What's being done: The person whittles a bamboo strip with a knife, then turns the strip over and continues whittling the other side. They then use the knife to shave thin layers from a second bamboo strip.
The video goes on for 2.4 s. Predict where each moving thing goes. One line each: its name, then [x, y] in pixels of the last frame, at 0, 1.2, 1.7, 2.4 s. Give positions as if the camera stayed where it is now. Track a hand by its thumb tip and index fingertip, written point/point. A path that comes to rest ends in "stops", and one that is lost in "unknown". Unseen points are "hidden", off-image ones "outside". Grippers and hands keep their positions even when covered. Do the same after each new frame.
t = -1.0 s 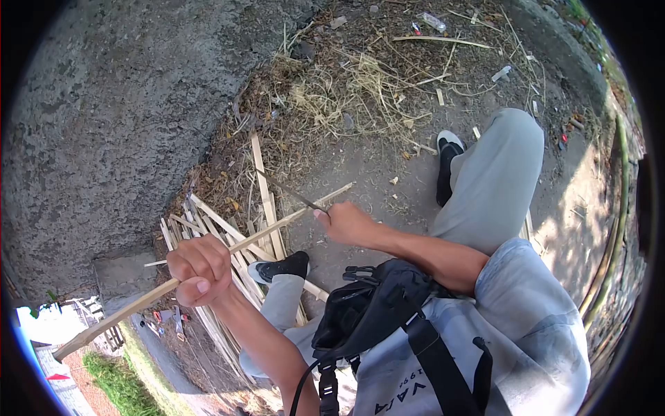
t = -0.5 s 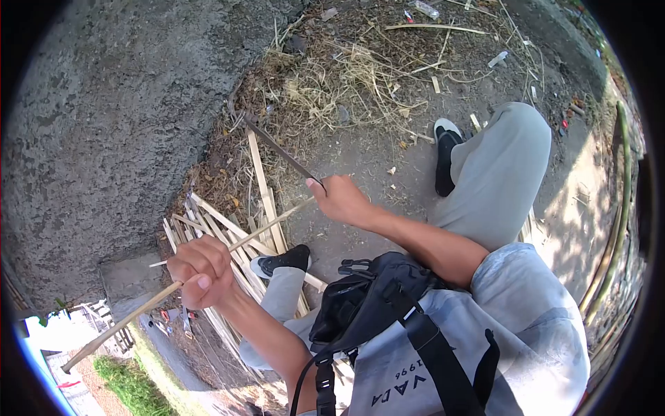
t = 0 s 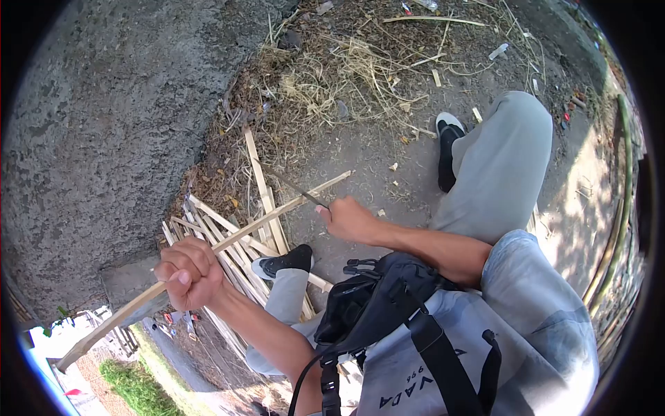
long thin bamboo strip: [221, 245] [219, 241] [214, 248] [211, 258]
dark-bladed knife: [306, 194] [327, 185] stops
right hand: [318, 212]/[337, 222] [336, 203]/[348, 210] [332, 201]/[345, 206] [332, 199]/[347, 211]

